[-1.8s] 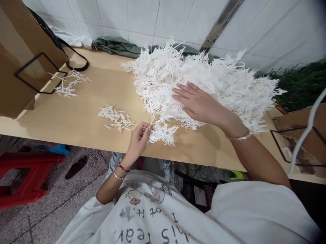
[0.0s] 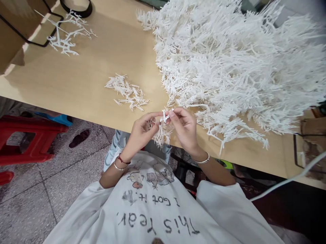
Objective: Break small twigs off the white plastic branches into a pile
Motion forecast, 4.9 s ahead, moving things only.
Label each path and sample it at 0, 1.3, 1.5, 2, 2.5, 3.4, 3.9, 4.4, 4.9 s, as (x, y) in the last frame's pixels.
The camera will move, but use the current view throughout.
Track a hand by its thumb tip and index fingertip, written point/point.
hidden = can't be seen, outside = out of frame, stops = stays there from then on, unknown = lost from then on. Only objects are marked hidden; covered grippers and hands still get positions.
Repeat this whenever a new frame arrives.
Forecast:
white plastic branch: (161, 129) (163, 128) (160, 127) (159, 131) (161, 121) (162, 114) (171, 130) (177, 129) (169, 126)
left hand: (162, 123)/(165, 117) (158, 117)/(158, 122) (153, 115)/(157, 122) (152, 114)/(155, 115) (126, 89)/(129, 87) (165, 109)/(165, 106) (171, 114)/(165, 119) (175, 109)/(167, 117) (166, 101)/(165, 111)
right hand: (170, 112)/(168, 116) (136, 91)/(140, 92) (135, 90)/(140, 89) (153, 122)/(162, 126) (165, 115)/(173, 120) (168, 115)/(168, 117) (169, 116)/(178, 124) (178, 111)/(181, 122) (179, 114)/(186, 124)

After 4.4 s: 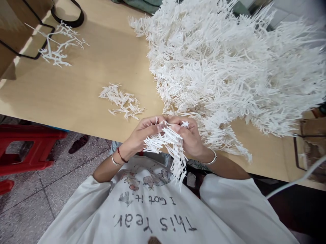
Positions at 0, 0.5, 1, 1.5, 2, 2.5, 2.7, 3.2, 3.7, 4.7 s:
white plastic branch: (170, 145) (162, 143) (156, 125) (157, 136) (157, 139) (157, 141) (157, 143) (155, 139) (151, 131) (147, 145)
left hand: (166, 125)/(161, 131) (157, 117)/(157, 127) (122, 98)/(119, 95) (163, 132)/(157, 134) (155, 126)/(151, 132) (152, 116)/(142, 130) (153, 112)/(145, 126) (151, 106)/(148, 122) (127, 97)/(125, 98) (143, 118)/(141, 133)
right hand: (170, 126)/(175, 136) (170, 131)/(179, 141) (162, 126)/(168, 131) (162, 130)/(169, 133) (159, 132)/(166, 134) (151, 130)/(160, 139) (155, 128)/(161, 138) (159, 125)/(162, 136) (148, 125)/(156, 135) (148, 129)/(154, 140)

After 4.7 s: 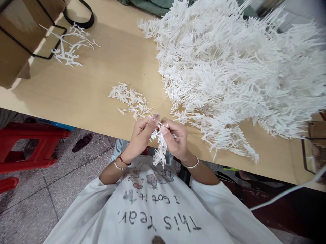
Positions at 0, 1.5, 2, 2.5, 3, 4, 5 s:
white plastic branch: (160, 143) (160, 144) (156, 135) (157, 127) (158, 124) (155, 138) (158, 147)
left hand: (157, 117)/(153, 132) (164, 124)/(156, 135) (136, 103)/(138, 115) (133, 95)/(130, 97) (161, 125)/(151, 128) (158, 128)/(148, 126) (148, 123)/(139, 137)
right hand: (161, 127)/(167, 139) (163, 134)/(165, 141) (161, 127)/(165, 137) (160, 122)/(162, 131) (159, 121)/(158, 124) (152, 127)/(151, 133) (153, 131)/(158, 141)

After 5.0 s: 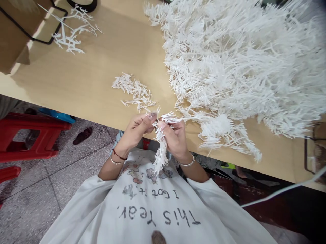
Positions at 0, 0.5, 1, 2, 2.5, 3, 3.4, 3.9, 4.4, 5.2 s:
white plastic branch: (162, 139) (167, 137) (165, 130) (161, 132) (154, 136) (154, 134) (162, 131) (160, 127) (157, 133) (158, 135)
left hand: (153, 113)/(143, 128) (154, 104)/(147, 123) (143, 94)/(133, 106) (157, 120)/(148, 123) (150, 113)/(144, 127) (130, 84)/(125, 97) (132, 90)/(135, 92) (164, 118)/(153, 116) (157, 113)/(151, 123) (160, 119)/(150, 129)
right hand: (159, 122)/(162, 133) (170, 112)/(173, 128) (165, 111)/(167, 129) (155, 123)/(164, 132) (150, 122)/(149, 130) (150, 117)/(152, 126) (151, 116)/(157, 123) (158, 114)/(157, 117) (162, 115)/(158, 120) (160, 121)/(163, 128)

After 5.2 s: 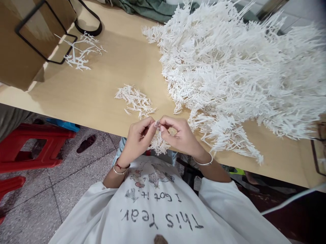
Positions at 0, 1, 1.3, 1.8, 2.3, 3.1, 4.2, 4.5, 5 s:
white plastic branch: (159, 140) (159, 146) (159, 143) (159, 130) (162, 138) (162, 137) (170, 134) (171, 131) (172, 132)
left hand: (160, 126)/(151, 135) (159, 126)/(150, 136) (145, 105)/(139, 121) (137, 98)/(139, 102) (163, 124)/(161, 122) (158, 124)/(153, 122) (138, 101)/(127, 116) (135, 98)/(131, 110) (154, 106)/(147, 107)
right hand: (160, 128)/(164, 133) (159, 130)/(160, 131) (162, 131)/(164, 134) (167, 114)/(166, 119) (164, 118)/(164, 121) (161, 123)/(158, 124) (178, 113)/(174, 122) (183, 111)/(175, 117) (175, 120)/(178, 116)

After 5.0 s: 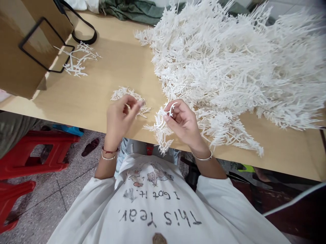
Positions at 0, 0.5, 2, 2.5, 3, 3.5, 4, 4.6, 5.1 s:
white plastic branch: (162, 127) (160, 132) (165, 131) (163, 132) (158, 138) (160, 133) (158, 127) (158, 129) (161, 123)
left hand: (144, 104)/(139, 106) (158, 117)/(153, 126) (137, 103)/(131, 111) (158, 116)/(150, 127) (155, 118)/(149, 130) (145, 104)/(140, 119) (131, 96)/(129, 99) (158, 119)/(155, 125) (155, 109)/(151, 119)
right hand: (164, 116)/(166, 112) (167, 116)/(163, 118) (162, 114)/(171, 126) (160, 114)/(169, 125) (160, 120)/(164, 131) (170, 106)/(172, 120) (170, 104)/(166, 116) (153, 119)/(156, 120) (164, 123)/(170, 115)

